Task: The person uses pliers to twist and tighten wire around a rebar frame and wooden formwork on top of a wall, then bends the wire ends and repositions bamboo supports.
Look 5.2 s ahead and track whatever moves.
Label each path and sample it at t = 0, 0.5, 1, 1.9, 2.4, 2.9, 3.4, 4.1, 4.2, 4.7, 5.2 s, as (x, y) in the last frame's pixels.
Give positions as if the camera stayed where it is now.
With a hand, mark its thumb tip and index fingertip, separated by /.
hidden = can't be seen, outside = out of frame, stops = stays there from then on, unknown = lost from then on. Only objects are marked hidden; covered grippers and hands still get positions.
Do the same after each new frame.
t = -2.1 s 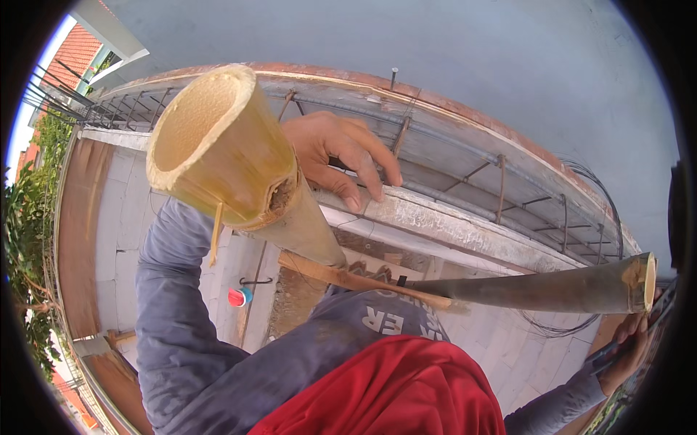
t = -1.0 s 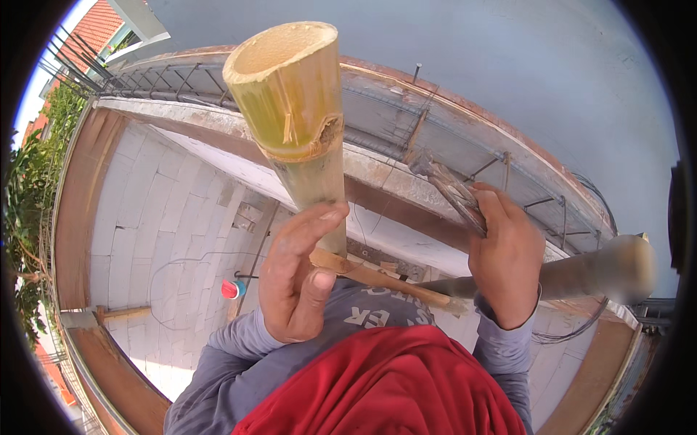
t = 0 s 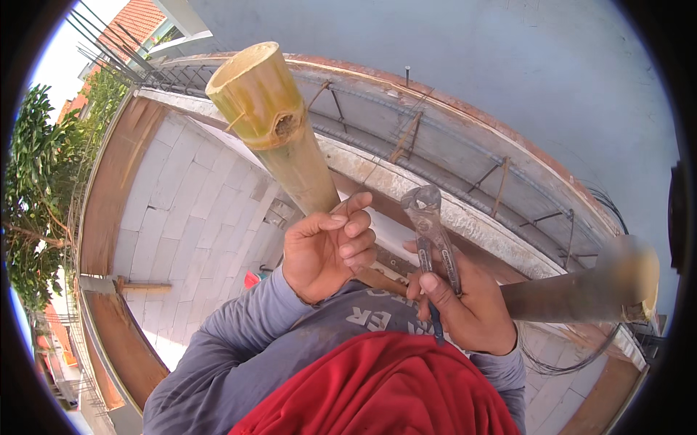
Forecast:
steel pliers with blue handles: (435, 248) (393, 253) (344, 245) (335, 248) (316, 239) (323, 247) (331, 246) (332, 242) (328, 241) (324, 239) (337, 256)
length of thin tie wire: (351, 207) (354, 198) (351, 195) (361, 192) (358, 189) (357, 191) (362, 188) (359, 186) (357, 187) (357, 187) (297, 247)
left hand: (329, 188)/(368, 195) (358, 216)/(345, 216) (321, 228)/(329, 202) (305, 319)/(311, 322) (301, 280)/(279, 277) (321, 311)/(303, 316) (317, 323)/(327, 312) (327, 320)/(322, 295) (321, 326)/(314, 309) (325, 309)/(306, 284) (311, 291)/(299, 279)
right hand: (425, 274)/(415, 251) (395, 265)/(379, 245) (340, 260)/(330, 232) (338, 238)/(314, 267) (320, 244)/(299, 229) (323, 245)/(297, 261) (327, 240)/(310, 278) (299, 256)/(323, 283) (296, 257)/(321, 281) (279, 248)/(300, 276) (291, 259)/(300, 270)

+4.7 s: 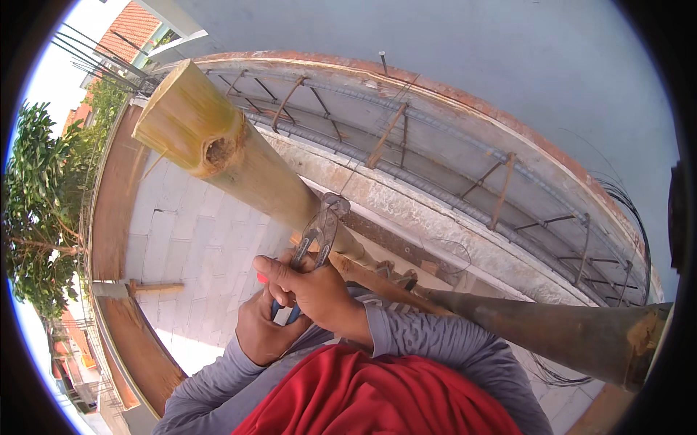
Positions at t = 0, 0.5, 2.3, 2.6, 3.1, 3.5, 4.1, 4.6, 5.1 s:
steel pliers with blue handles: (311, 247) (326, 265) (603, 270) stops
length of thin tie wire: (341, 192) (287, 255) hidden (70, 69) (253, 53) outside outside hidden (501, 82)
left hand: (314, 319)/(294, 294) (304, 297)/(290, 286) unknown
right hand: (260, 262)/(283, 290) (275, 272)/(285, 281) (618, 298)/(655, 261) (561, 172)/(534, 20) (293, 43)/(366, 104) outside/(324, 35) unknown

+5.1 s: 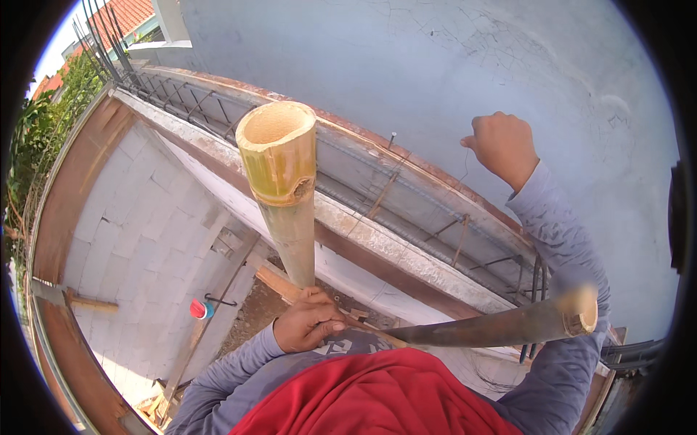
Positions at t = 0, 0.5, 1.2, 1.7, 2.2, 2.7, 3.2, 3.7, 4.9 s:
steel pliers with blue handles: (538, 287) (538, 287) (538, 287) (538, 287) (538, 287) (538, 287) (582, 280) (497, 107) (436, 115)
length of thin tie wire: (465, 163) (431, 190) (421, 196) (418, 212) stops
left hand: (341, 325)/(340, 325) (314, 314)/(316, 316) (356, 288)/(354, 266) (235, 135)/(243, 128) (392, 137)/(389, 139) (371, 135)/(369, 137) (395, 143)/(391, 147) (400, 155)/(410, 133) (371, 206)/(404, 133)
right hand: (468, 137)/(483, 138) (444, 162)/(437, 162) (442, 162)/(431, 166) (474, 120)/(466, 93) (466, 218)/(477, 196) (582, 259)/(587, 264) (569, 304)/(572, 292) (527, 111)/(521, 101) (429, 109)/(437, 93)

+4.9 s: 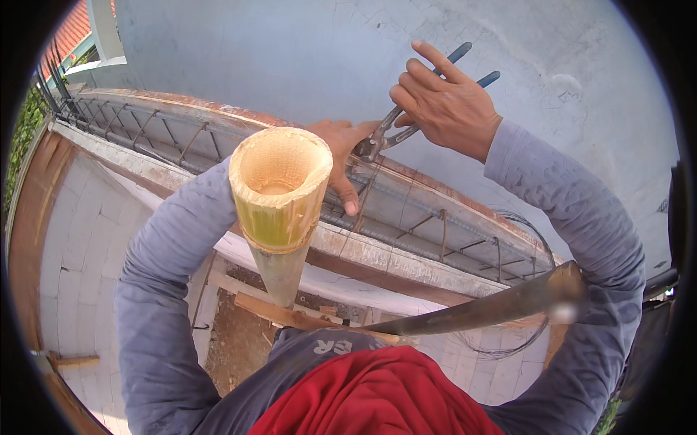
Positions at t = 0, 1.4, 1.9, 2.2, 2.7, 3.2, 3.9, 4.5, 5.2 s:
steel pliers with blue handles: (408, 117) (426, 153) (421, 137) (424, 152) (419, 154) (429, 166) (441, 183) (442, 182) (434, 183)
steel nail: (370, 152) (375, 153) (376, 151) (378, 155) (378, 155) (388, 160) (402, 167) (403, 170) (397, 172)
left hand: (349, 217)/(367, 135) (362, 157)/(363, 149) (357, 154)/(355, 150) (359, 154)/(360, 148) (358, 155)/(362, 149) (394, 131)/(393, 104) (306, 201)/(297, 186) (276, 220)/(274, 211) (258, 205)/(256, 188)
right hand: (398, 111)/(406, 94) (434, 147)/(442, 139) (422, 129)/(437, 124) (427, 142)/(440, 140) (426, 148)/(439, 144) (505, 65)/(521, 65) (432, 207)/(456, 189) (432, 204)/(459, 190) (430, 200)/(457, 186)

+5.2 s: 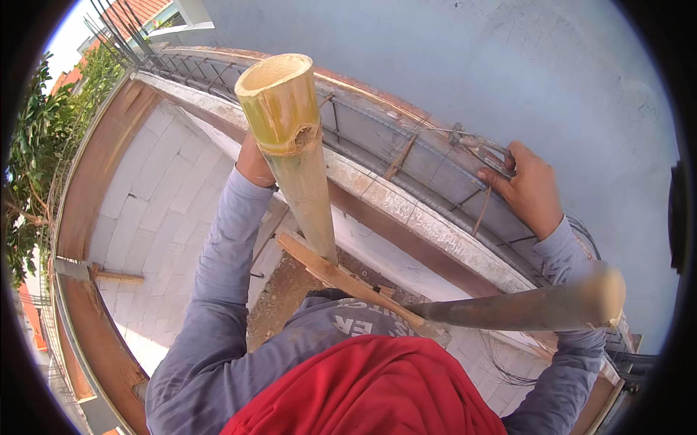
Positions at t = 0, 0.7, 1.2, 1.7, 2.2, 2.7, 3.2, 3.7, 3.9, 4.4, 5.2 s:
steel pliers with blue handles: (488, 153) (497, 60) (530, 123) (631, 87) (615, 68) (585, 177) (593, 119) outside outside outside (309, 35)
steel nail: (444, 130) (441, 46) outside (218, 47) (206, 111) (244, 34) (251, 42) (253, 41) (249, 41) (240, 48) (248, 45)
left hand: (308, 143)/(309, 128) (418, 52)/(418, 59) outside (190, 79)/(191, 76) (216, 109)/(218, 108) (250, 42)/(250, 41) (258, 49)/(258, 51) (254, 52)/(257, 54) (259, 47)/(262, 49) (251, 50)/(253, 53) (255, 53)/(255, 57)
right hand: (483, 173)/(515, 165) (508, 69)/(534, 62) (535, 127)/(520, 109) (628, 83)/(609, 86) (588, 112)/(598, 121) (573, 218)/(571, 208) (583, 139)/(598, 137) unknown

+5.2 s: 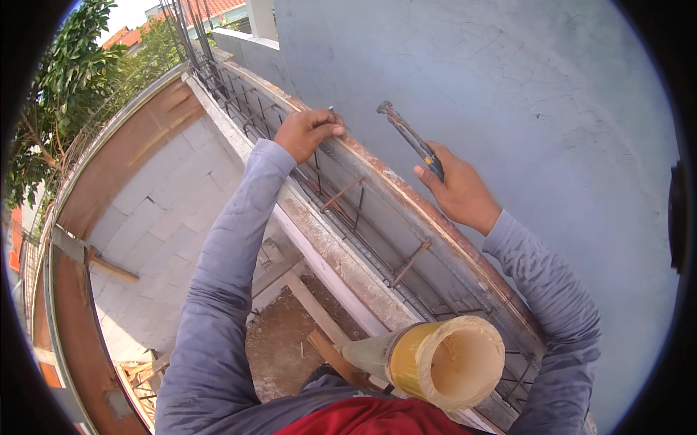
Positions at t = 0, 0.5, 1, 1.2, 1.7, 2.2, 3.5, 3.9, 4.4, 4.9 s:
steel pliers with blue handles: (414, 139) (405, 109) (403, 123) (393, 132) (432, 105) (475, 77) (376, 95) (371, 135) (393, 75) (379, 115)
steel nail: (333, 114) (332, 115) (334, 115) (332, 115) (313, 105) (333, 113) (349, 121) (348, 123) (350, 127) hidden
left hand: (340, 130)/(336, 131) (340, 130)/(335, 131) (340, 129)/(336, 130) (339, 130)/(333, 131) (326, 122)/(324, 127) (340, 127)/(336, 128) (348, 133)/(344, 127) (347, 136)/(345, 130) (329, 96)/(334, 103) (385, 132)/(353, 142)
right hand: (420, 167)/(428, 148) (410, 136)/(418, 117) (406, 150)/(415, 130) (398, 158)/(407, 136) (476, 79)/(479, 68) (476, 109)/(480, 81) (408, 120)/(398, 75) (404, 152)/(389, 111) (406, 134)/(405, 80) (409, 158)/(395, 108)

